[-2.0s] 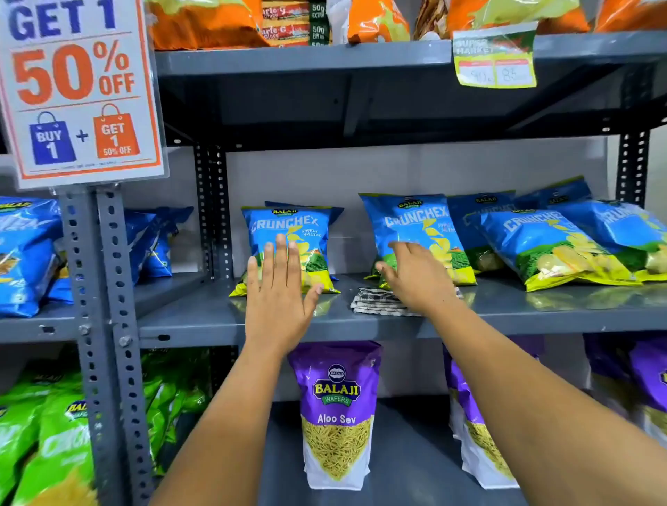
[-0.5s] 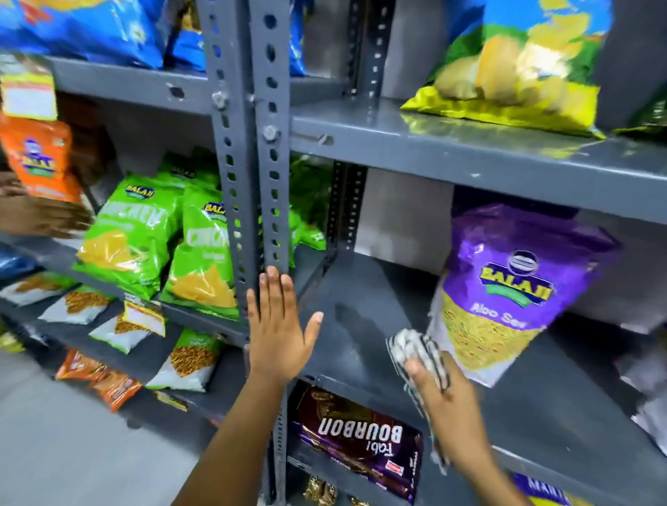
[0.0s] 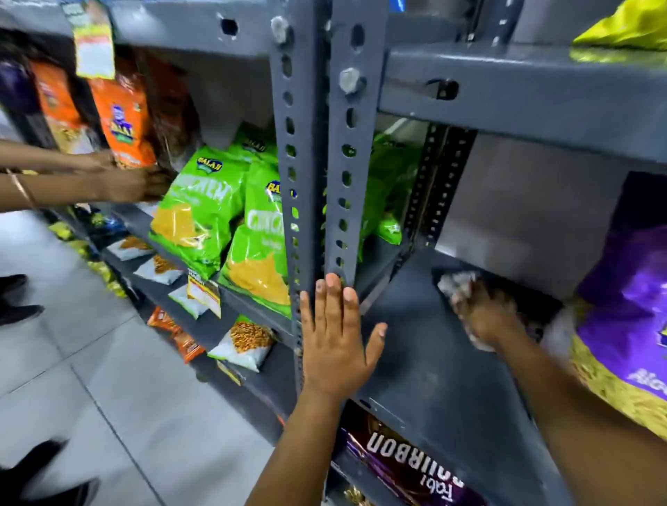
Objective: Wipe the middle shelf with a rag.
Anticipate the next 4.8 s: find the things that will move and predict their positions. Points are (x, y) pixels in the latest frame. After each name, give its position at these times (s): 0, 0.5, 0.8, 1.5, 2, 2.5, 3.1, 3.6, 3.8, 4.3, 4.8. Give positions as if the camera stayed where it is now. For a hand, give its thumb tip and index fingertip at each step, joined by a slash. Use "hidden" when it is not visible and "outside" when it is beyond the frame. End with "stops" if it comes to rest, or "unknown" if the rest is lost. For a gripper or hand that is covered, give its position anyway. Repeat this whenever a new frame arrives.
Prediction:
checkered rag: (464, 300) (427, 304) (430, 353) (443, 334) (407, 386) (458, 409) outside (502, 468) outside outside outside
left hand: (382, 318)/(343, 281) (377, 316)/(343, 282) (376, 318)/(343, 281) (376, 320)/(345, 278) (374, 323)/(353, 280) (418, 390)/(401, 334) (410, 400)/(394, 351) (409, 398)/(392, 353) (428, 400)/(404, 356) (530, 436)/(506, 387) (550, 452)/(503, 385)
right hand: (458, 295)/(478, 282) (409, 299)/(412, 277) (420, 341)/(405, 325) (434, 317)/(428, 301) (370, 366)/(370, 335) (394, 408)/(405, 364) outside/(542, 470) (467, 459)/(478, 419) outside/(603, 500) outside outside

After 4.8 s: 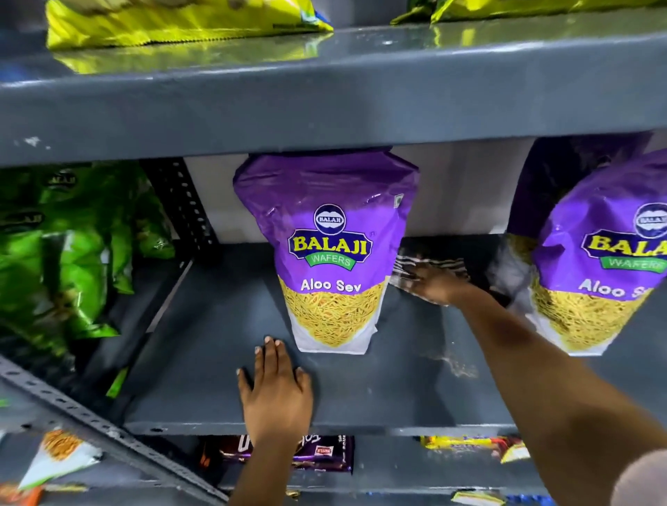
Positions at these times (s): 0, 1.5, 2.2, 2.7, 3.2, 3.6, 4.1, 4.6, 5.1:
checkered rag: (427, 275) (432, 333) (475, 367) (485, 362) (404, 369) (444, 352) (468, 329) (483, 397) outside
left hand: (295, 370)/(274, 336) (295, 363)/(273, 336) (296, 365)/(274, 338) (295, 367)/(275, 338) (295, 372)/(275, 340) (294, 371)/(276, 341) (294, 372)/(279, 341) (368, 400)/(347, 356) (535, 381)/(498, 358)
right hand: (399, 284)/(402, 266) (391, 335)/(403, 304) (420, 358)/(438, 334) (456, 384)/(451, 339) (380, 386)/(376, 353) (423, 348)/(420, 327) (433, 329)/(453, 304) (443, 434)/(436, 401) (665, 426)/(636, 371)

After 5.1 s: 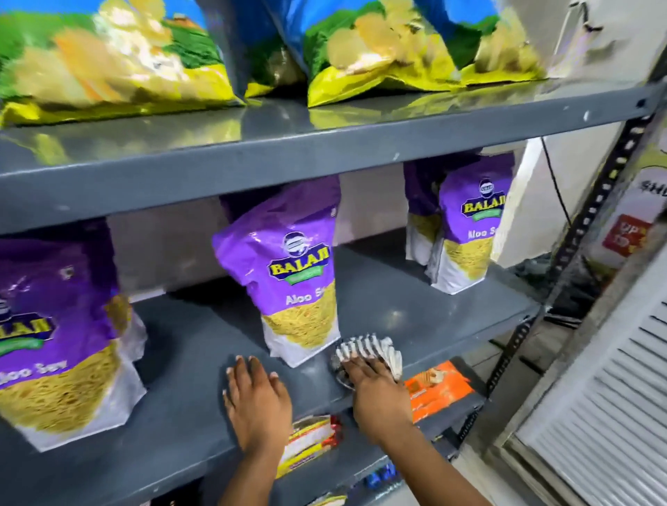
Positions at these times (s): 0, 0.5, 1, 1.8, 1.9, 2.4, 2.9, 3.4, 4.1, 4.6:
checkered rag: (368, 362) (368, 255) (359, 273) (391, 318) (391, 320) (450, 328) (403, 336) (403, 307) (446, 312) (477, 337)
left hand: (276, 387)/(259, 376) (287, 385)/(270, 392) (285, 387)/(268, 392) (277, 374)/(252, 356) (277, 373)/(252, 356) (280, 379)/(259, 376) (280, 384)/(260, 381) (283, 380)/(262, 380) (284, 376)/(258, 373) (270, 394)/(242, 393)
right hand: (359, 387)/(344, 351) (378, 264)/(361, 262) (343, 281)/(345, 266) (378, 319)/(376, 304) (369, 304)/(381, 285) (431, 347)/(433, 332) (394, 362)/(391, 329) (386, 316)/(382, 292) (429, 324)/(431, 312) (457, 344)/(468, 336)

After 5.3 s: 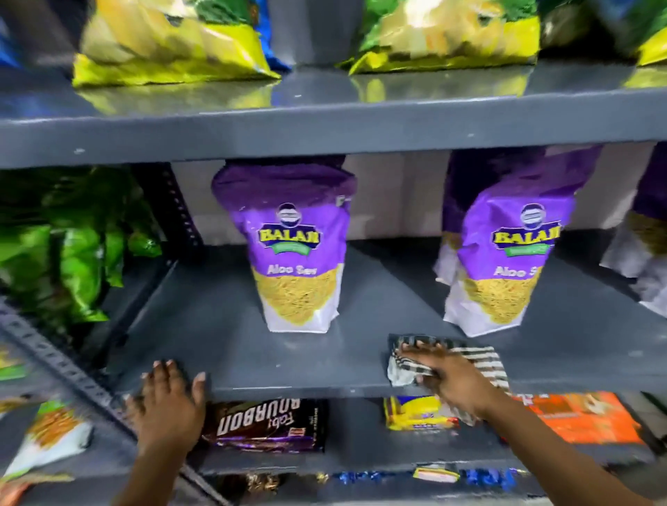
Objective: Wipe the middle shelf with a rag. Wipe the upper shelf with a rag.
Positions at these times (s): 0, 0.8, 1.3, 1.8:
checkered rag: (448, 367) (273, 460) (618, 190) (344, 81)
left hand: (197, 382)/(167, 373) (195, 379)/(167, 358) (285, 286)/(251, 223) (283, 80)/(213, 1)
right hand: (415, 372)/(397, 342) (259, 460)/(251, 440) (560, 139)/(556, 97) (353, 138)/(353, 59)

